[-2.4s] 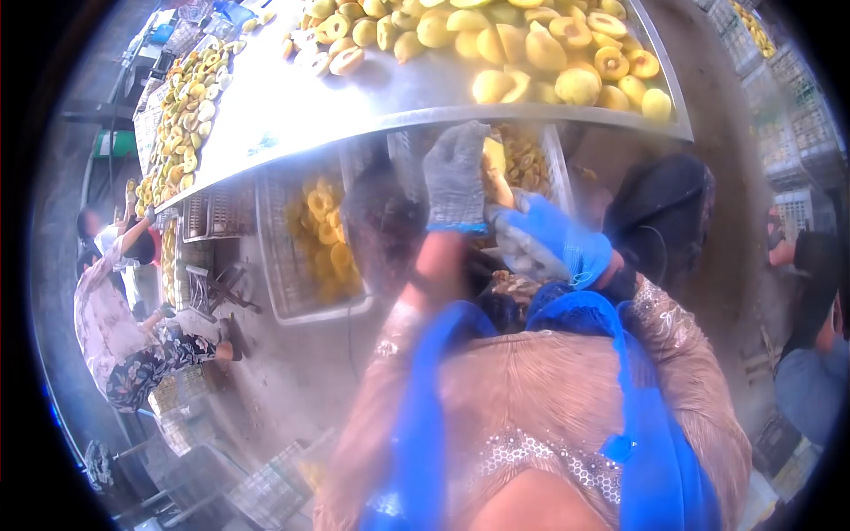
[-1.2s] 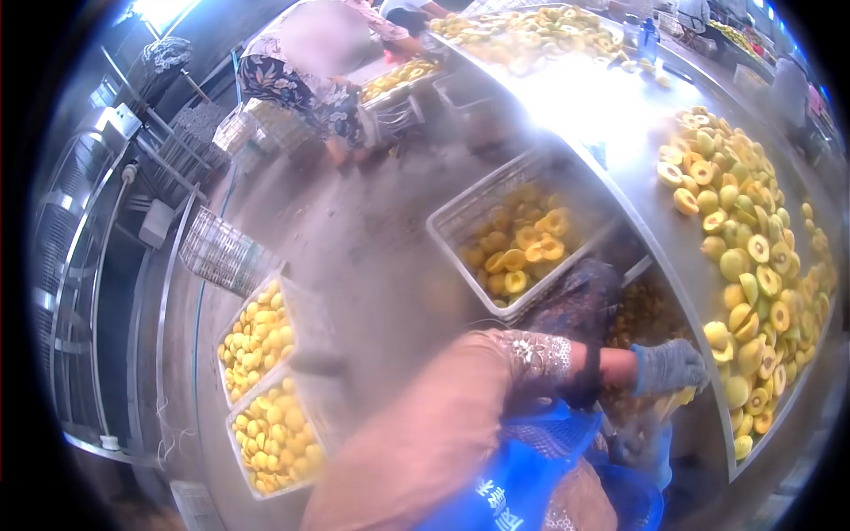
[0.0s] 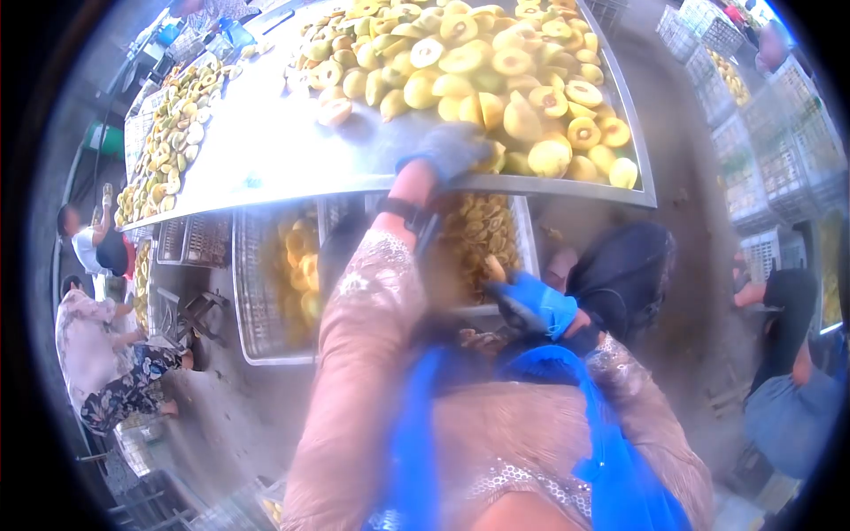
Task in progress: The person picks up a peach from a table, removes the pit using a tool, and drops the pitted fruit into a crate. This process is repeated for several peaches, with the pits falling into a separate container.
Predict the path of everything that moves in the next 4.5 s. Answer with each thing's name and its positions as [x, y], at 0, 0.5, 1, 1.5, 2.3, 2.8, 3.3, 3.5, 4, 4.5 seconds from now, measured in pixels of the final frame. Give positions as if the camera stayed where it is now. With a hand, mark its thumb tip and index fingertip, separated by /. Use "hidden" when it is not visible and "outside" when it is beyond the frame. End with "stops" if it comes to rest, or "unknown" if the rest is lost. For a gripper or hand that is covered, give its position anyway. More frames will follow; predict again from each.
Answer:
wooden-handled pitting tool: [495, 269] [482, 234] [473, 243] [471, 246] [482, 267] [467, 263] [447, 285] [439, 280] [479, 258] [515, 256]
yellow peach half: [489, 157] [438, 187] [453, 212] [444, 218] [462, 239] [458, 231] [448, 251] [405, 221] hidden hidden
yellow peach half: [518, 162] [518, 162] [518, 162] [518, 162] [518, 162] [518, 162] [518, 162] [518, 162] [518, 162] [505, 149]
left hand: [480, 146]/[483, 137] [407, 158]/[439, 155] [433, 196]/[447, 188] [388, 193]/[442, 184] [424, 192]/[457, 199] [431, 205]/[447, 208] [429, 208]/[450, 218] [368, 197]/[389, 198] [339, 174]/[308, 158] [507, 143]/[491, 125]
right hand: [499, 301]/[491, 290] [474, 266]/[476, 254] [464, 274]/[462, 265] [464, 282]/[462, 267] [488, 291]/[478, 261] [460, 296]/[458, 291] [451, 309]/[460, 320] [445, 306]/[456, 315] [474, 278]/[483, 289] [503, 289]/[505, 284]

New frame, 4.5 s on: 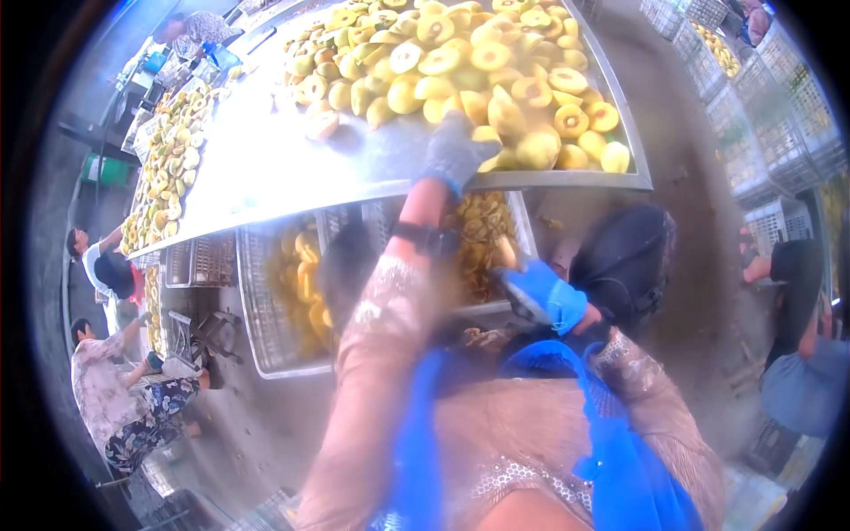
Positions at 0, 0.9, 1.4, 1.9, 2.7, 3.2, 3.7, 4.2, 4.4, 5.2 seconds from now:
wooden-handled pitting tool: [506, 252] [466, 265] [443, 287] [472, 277] [500, 253] [469, 232] [461, 246] [462, 255] [466, 258] [450, 274]
yellow peach half: [486, 146] [454, 231] [447, 251] [318, 242] hidden hidden hidden hidden hidden hidden
yellow peach half: [473, 108] [473, 108] [473, 108] [473, 108] [444, 115] [426, 190] [432, 218] [440, 234] [450, 233] [442, 245]
left hand: [489, 140]/[472, 123] [434, 199]/[453, 204] [417, 216]/[451, 220] [321, 212]/[302, 202] [447, 115]/[440, 100] [397, 170]/[407, 163] [422, 209]/[421, 197] [426, 212]/[439, 203] [441, 218]/[440, 203] [420, 220]/[445, 212]
right hand: [497, 287]/[499, 281] [459, 290]/[464, 293] [451, 312]/[468, 324] [471, 293]/[479, 296] [495, 281]/[496, 282] [463, 263]/[469, 266] [453, 274]/[454, 273] [459, 291]/[449, 286] [458, 291]/[464, 293] [456, 301]/[463, 309]

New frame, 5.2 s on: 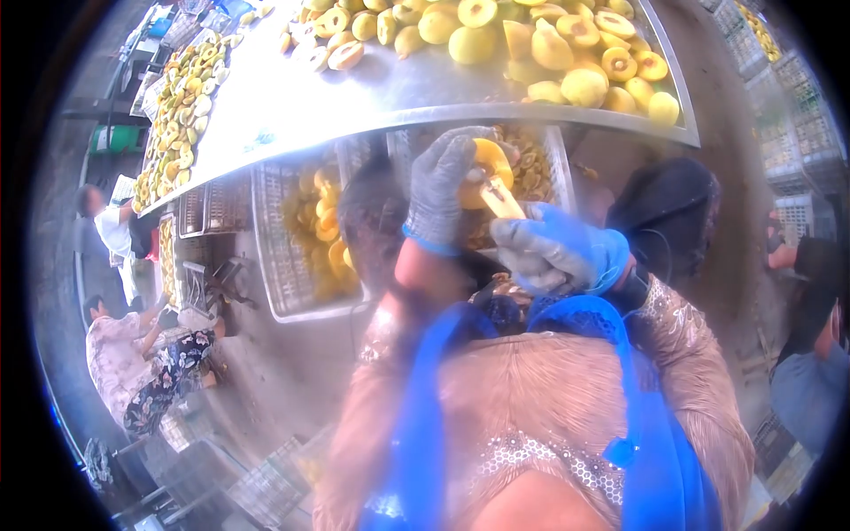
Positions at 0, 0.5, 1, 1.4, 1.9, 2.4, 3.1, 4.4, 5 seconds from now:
wooden-handled pitting tool: [499, 200] [480, 202] [509, 198] [523, 187] [534, 165] [501, 157] [505, 183] [509, 187] [512, 202]
yellow peach half: [471, 42] [471, 42] [471, 42] [471, 42] [446, 48] [452, 116] [480, 161] [499, 161] [506, 172]
left hand: [468, 137]/[492, 134] [413, 140]/[460, 129] [294, 156]/[287, 150] [460, 53]/[456, 20] [442, 50]/[443, 40] [414, 100]/[448, 97] [456, 120]/[473, 126] [477, 129]/[486, 125] [496, 142]/[505, 140]
right hand: [504, 231]/[512, 242] [488, 237]/[499, 250] [513, 221]/[511, 234] [521, 202]/[530, 228] [524, 197]/[528, 195] [501, 202]/[486, 179] [520, 208]/[501, 180] [505, 210]/[508, 224] [515, 223]/[520, 239]

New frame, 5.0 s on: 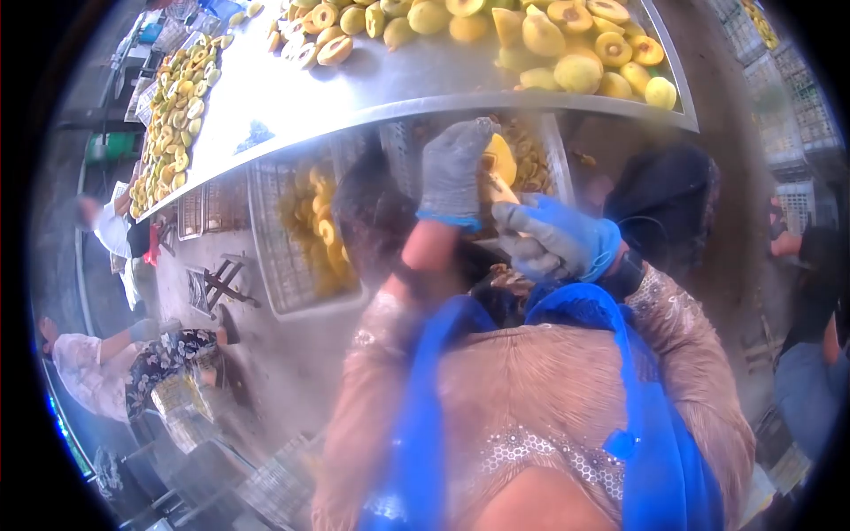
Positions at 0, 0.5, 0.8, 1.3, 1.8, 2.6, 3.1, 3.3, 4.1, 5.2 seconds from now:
wooden-handled pitting tool: [502, 192] [476, 205] [482, 183] [507, 179] [543, 162] [471, 162] [485, 186] [486, 187] [476, 203] [526, 178]
yellow peach half: [497, 162] [480, 168] [405, 148] hidden hidden hidden hidden hidden hidden hidden
yellow peach half: [507, 27] [507, 27] [507, 27] [507, 27] [479, 33] [453, 131] [472, 153] [474, 157] [474, 171] hidden
left hand: [485, 131]/[494, 129] [441, 132]/[481, 132] [358, 132]/[385, 119] [409, 50]/[365, 19] [485, 34]/[480, 26] [441, 119]/[429, 107] [454, 119]/[462, 119] [458, 123]/[460, 124] [456, 130]/[477, 136] [542, 36]/[513, 6]
right hand: [505, 214]/[511, 230] [487, 228]/[499, 247] [488, 211]/[500, 230] [512, 207]/[503, 207] [531, 188]/[530, 199] [468, 189]/[464, 198] [480, 214]/[484, 226] [481, 216]/[489, 233] [478, 225]/[499, 242] [522, 201]/[526, 215]

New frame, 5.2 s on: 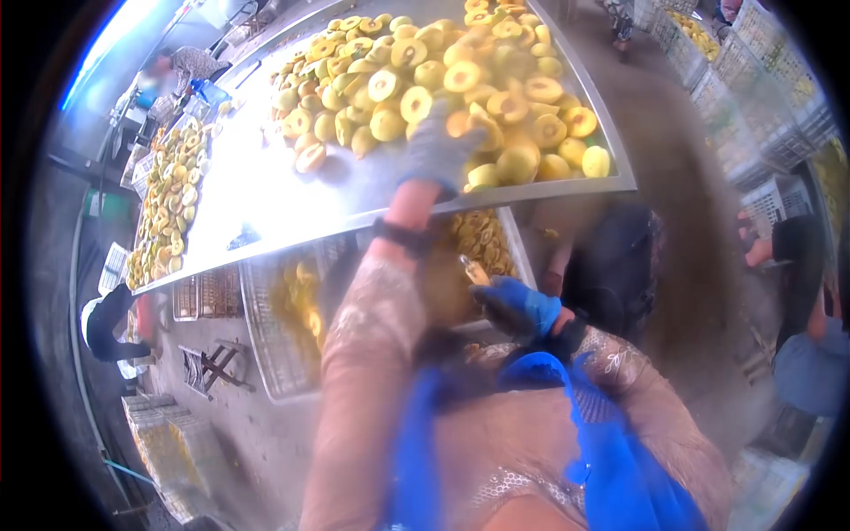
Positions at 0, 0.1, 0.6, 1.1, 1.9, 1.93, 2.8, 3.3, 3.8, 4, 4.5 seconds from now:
wooden-handled pitting tool: [475, 273] [483, 270] [476, 255] [436, 252] [452, 289] [453, 290] [457, 296] [456, 297] [465, 301] stops
large yellow peach half: [485, 130] [485, 120] [414, 189] [410, 243] [430, 273] [431, 275] [445, 268] [456, 262] [461, 266] stops
left hand: [477, 141]/[452, 114] [499, 131]/[475, 117] [424, 201]/[410, 184] [420, 238]/[411, 217] [420, 258]/[426, 242] [415, 256]/[431, 244] [423, 249]/[433, 237] [432, 244]/[445, 235] [437, 253]/[449, 238] [429, 253]/[447, 239] [421, 256]/[446, 243]
right hand: [474, 294]/[480, 305] [482, 295]/[481, 300] [473, 277]/[478, 283] [435, 281]/[435, 281] [448, 317]/[453, 308] [450, 317]/[455, 309] [454, 320]/[457, 325] [463, 320]/[477, 335] [473, 324]/[471, 318] [481, 334]/[462, 324] [478, 339]/[457, 316]

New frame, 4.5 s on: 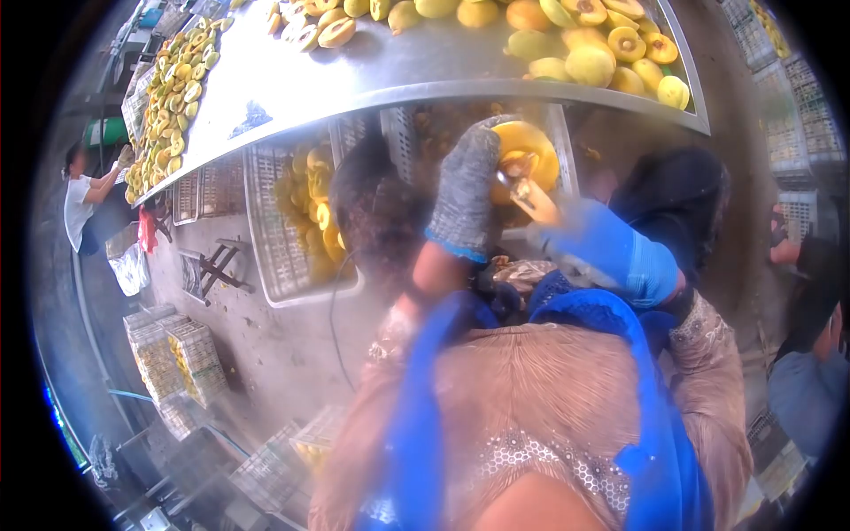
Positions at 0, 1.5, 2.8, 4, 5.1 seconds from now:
wooden-handled pitting tool: [534, 202] [491, 196] [543, 175] [553, 166] [498, 183]
large yellow peach half: [525, 159] [488, 146] hidden hidden hidden
greenish-yellow peach half: [534, 44] [534, 44] [534, 44] [441, 52] [488, 136]
left hand: [487, 131]/[513, 125] [455, 132]/[473, 119] [490, 48]/[461, 5] [407, 37]/[423, 18] [457, 115]/[470, 107]
right hand: [544, 251]/[519, 217] [498, 230]/[515, 244] [541, 205]/[539, 212] [549, 226]/[546, 216] [490, 210]/[484, 198]

